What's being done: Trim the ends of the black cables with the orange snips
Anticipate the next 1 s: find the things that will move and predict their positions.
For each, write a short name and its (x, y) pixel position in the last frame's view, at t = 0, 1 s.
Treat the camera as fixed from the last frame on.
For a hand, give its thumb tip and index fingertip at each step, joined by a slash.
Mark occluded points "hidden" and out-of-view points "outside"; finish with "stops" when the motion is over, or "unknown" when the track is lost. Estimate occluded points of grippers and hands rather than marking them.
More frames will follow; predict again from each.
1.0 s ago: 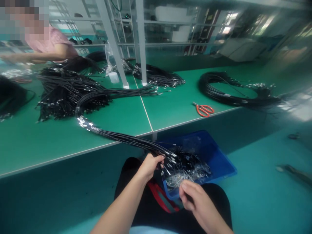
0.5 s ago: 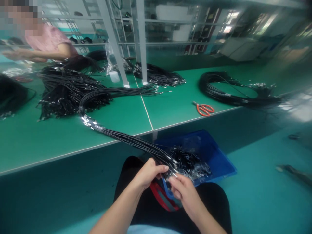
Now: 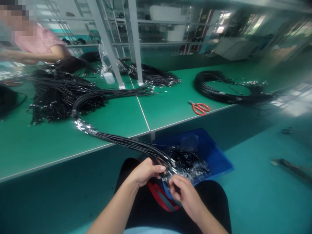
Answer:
left hand: (167, 169)/(166, 169) (166, 161)/(164, 164)

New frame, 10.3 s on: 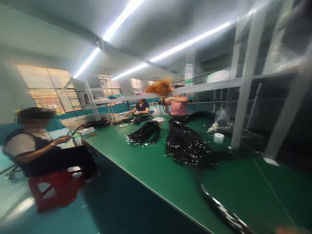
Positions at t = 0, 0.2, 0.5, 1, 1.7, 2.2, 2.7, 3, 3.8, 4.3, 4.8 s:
bundle of black cables with white labels: (222, 209) (224, 207) (223, 198) (232, 207) (237, 208) (232, 200) (237, 202) (247, 208) stops

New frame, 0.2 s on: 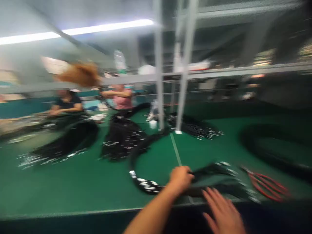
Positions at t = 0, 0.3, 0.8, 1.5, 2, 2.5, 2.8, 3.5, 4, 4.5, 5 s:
bundle of black cables with white labels: (149, 187) (149, 179) (154, 182) (157, 182) (153, 179) (155, 178) (159, 179) stops
orange-handled snips: (264, 184) (264, 184) (264, 184) (264, 184) (264, 184) (264, 184) (260, 181) outside outside outside outside
single black cable: hidden hidden hidden hidden hidden hidden hidden hidden hidden outside (245, 229)
left hand: (196, 175)/(196, 172) (196, 171)/(194, 170) (202, 172)/(199, 168) (200, 168)/(197, 165) (202, 167)/(199, 164) (196, 160)/(190, 160) (176, 165)/(174, 169) (228, 195)/(234, 194) (232, 194)/(235, 196) outside/(306, 233) outside
right hand: (211, 211)/(203, 195) (217, 206)/(208, 188) (218, 193)/(216, 180) (207, 186)/(209, 172) (207, 188)/(208, 172) (208, 185)/(208, 169) (263, 177)/(264, 172) outside outside unknown

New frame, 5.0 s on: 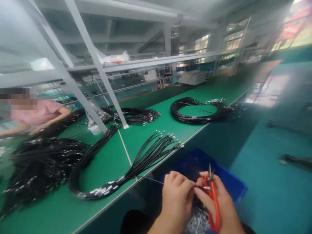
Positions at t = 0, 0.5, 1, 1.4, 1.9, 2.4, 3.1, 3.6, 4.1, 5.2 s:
orange-handled snips: (213, 195) (213, 185) (219, 190) (216, 196) (216, 201) (216, 200) (215, 192) (218, 204) hidden (204, 191)
single black cable: (158, 181) (173, 182) (174, 188) (172, 192) (169, 194) (157, 186) (155, 186) (156, 195) (151, 195) (148, 183)
left hand: (193, 186)/(197, 185) (138, 162)/(137, 166) (138, 166)/(138, 168) (136, 164)/(136, 169) (133, 161)/(134, 163) (197, 196)/(203, 194) (191, 192)/(195, 196) (195, 201)/(197, 193) (192, 190)/(195, 191) (180, 185)/(185, 181)
right hand: (196, 184)/(203, 175) (199, 177)/(204, 171) (204, 185)/(207, 178) (201, 189)/(206, 182) (202, 195)/(206, 186) (198, 186)/(205, 178) (201, 179)/(207, 173) (202, 191)/(205, 183) unknown

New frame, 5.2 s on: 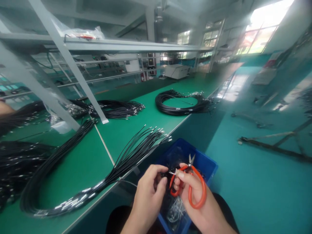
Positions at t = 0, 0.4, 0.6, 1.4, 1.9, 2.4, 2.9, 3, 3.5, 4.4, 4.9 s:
orange-handled snips: (191, 181) (191, 188) (183, 187) (182, 196) (182, 194) (185, 194) (184, 197) (187, 196) (197, 182) (190, 193) (189, 197)
single black cable: (132, 184) (134, 185) (136, 186) (138, 174) (144, 174) (143, 174) (143, 173) (143, 173) (144, 176) (135, 179) (136, 178)
left hand: (167, 178)/(172, 174) (173, 179)/(171, 184) (176, 182)/(174, 185) (168, 172)/(165, 173) (172, 174)/(172, 176) (172, 173)/(171, 174) (170, 172)/(173, 173) (171, 172)/(174, 173) (178, 180)/(181, 185) (175, 176)/(171, 180) (173, 175)/(170, 178)
right hand: (180, 172)/(182, 166) (179, 175)/(184, 165) (177, 176)/(178, 169) (170, 196)/(167, 191) (168, 192)/(168, 186) (173, 192)/(172, 193) (173, 203)/(175, 198) (178, 202)/(179, 191) (182, 168)/(186, 165) (181, 195)/(175, 190) (176, 204)/(179, 197)

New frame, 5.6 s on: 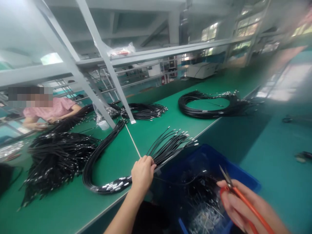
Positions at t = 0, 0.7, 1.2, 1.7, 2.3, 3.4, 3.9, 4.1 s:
bundle of black cables with white labels: (115, 185) (124, 179) stops
orange-handled snips: (239, 195) (240, 195) (251, 194) (240, 193) (234, 191) (224, 190) (215, 186) (216, 201)
single black cable: hidden (216, 167) (172, 183) (175, 180) (166, 179) (166, 179) (164, 178) (161, 173)
left hand: (154, 165)/(155, 167) (208, 167)/(212, 165) (216, 187)/(220, 192) (222, 184)/(219, 182) (211, 176)/(209, 179) (208, 180)/(206, 181) (200, 172)/(198, 178) (194, 167)/(192, 168)
right hand: (224, 191)/(218, 184) (220, 179)/(222, 173) (231, 177)/(236, 169) (222, 177)/(223, 171) (217, 179)/(217, 171) (215, 178)/(220, 169) (209, 182)/(209, 173) (209, 197)/(211, 180)

